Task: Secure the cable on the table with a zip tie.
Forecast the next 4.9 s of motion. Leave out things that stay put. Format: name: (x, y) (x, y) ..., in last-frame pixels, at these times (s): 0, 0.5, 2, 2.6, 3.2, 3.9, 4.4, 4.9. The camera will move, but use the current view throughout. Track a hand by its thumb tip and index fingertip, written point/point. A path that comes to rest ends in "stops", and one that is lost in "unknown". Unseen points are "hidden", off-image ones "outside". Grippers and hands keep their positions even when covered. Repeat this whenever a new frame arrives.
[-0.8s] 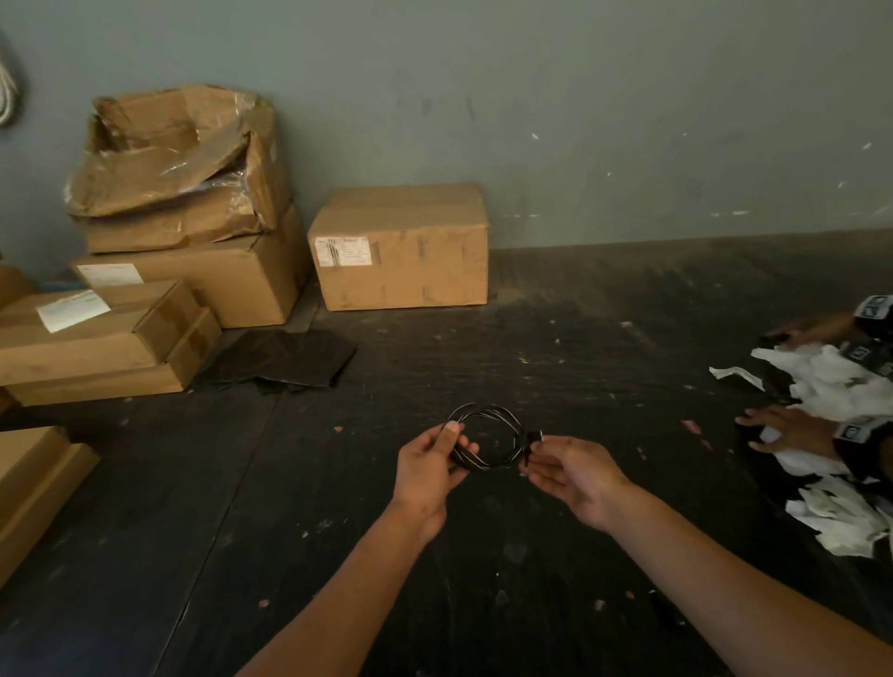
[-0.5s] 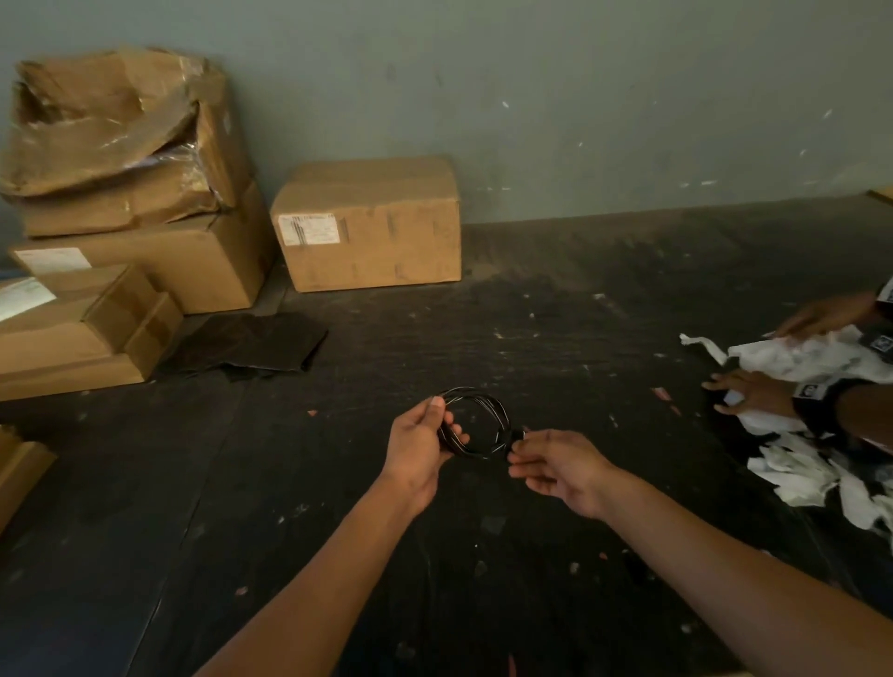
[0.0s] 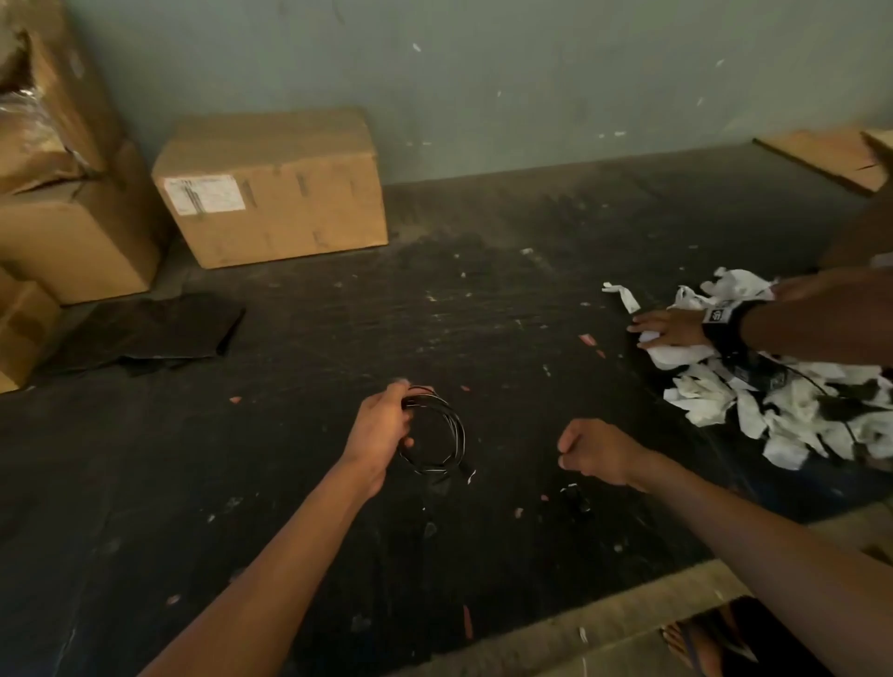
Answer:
coiled black cable: (431, 434) (438, 440) (413, 417) (404, 440) (397, 430) (389, 396) (396, 399) (396, 402)
black zip tie: (575, 500) (553, 481) (400, 358) (394, 381) (393, 379) hidden hidden (394, 395)
left hand: (403, 380)/(435, 388) (403, 397)/(426, 395) (402, 373)/(407, 370) (398, 385)/(412, 397) (386, 378)/(400, 389) (363, 363)/(364, 368) (379, 379)/(382, 382) (393, 403)/(390, 381)
right hand: (557, 462)/(557, 452) (556, 488)/(547, 469) (410, 360)/(409, 358) (402, 388)/(396, 387) (414, 381)/(411, 340) (382, 424)/(381, 435) (383, 401)/(373, 395) (393, 402)/(377, 394)

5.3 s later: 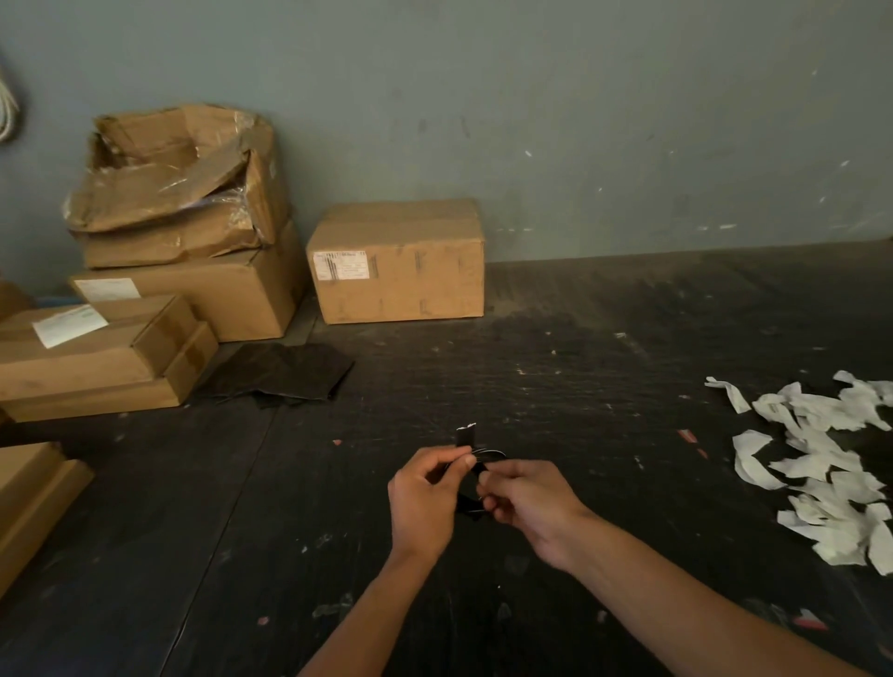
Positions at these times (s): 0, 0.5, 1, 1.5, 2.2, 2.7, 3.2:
coiled black cable: (476, 482) (479, 502) (484, 505) (491, 519) (481, 476) (478, 460) (480, 470)
black zip tie: (474, 466) (482, 465) (485, 470) (495, 471) (511, 443) (509, 462) (507, 467)
left hand: (465, 462)/(469, 446) (468, 472)/(474, 458) (472, 464)/(478, 452) (486, 479)/(496, 469) (475, 476)/(465, 440) (448, 465)/(443, 441) (460, 450)/(451, 437)
right hand: (481, 481)/(475, 469) (496, 461)/(487, 437) (492, 476)/(486, 465) (498, 469)/(497, 464) (516, 442)/(505, 421) (519, 463)/(507, 451) (506, 475)/(505, 455)

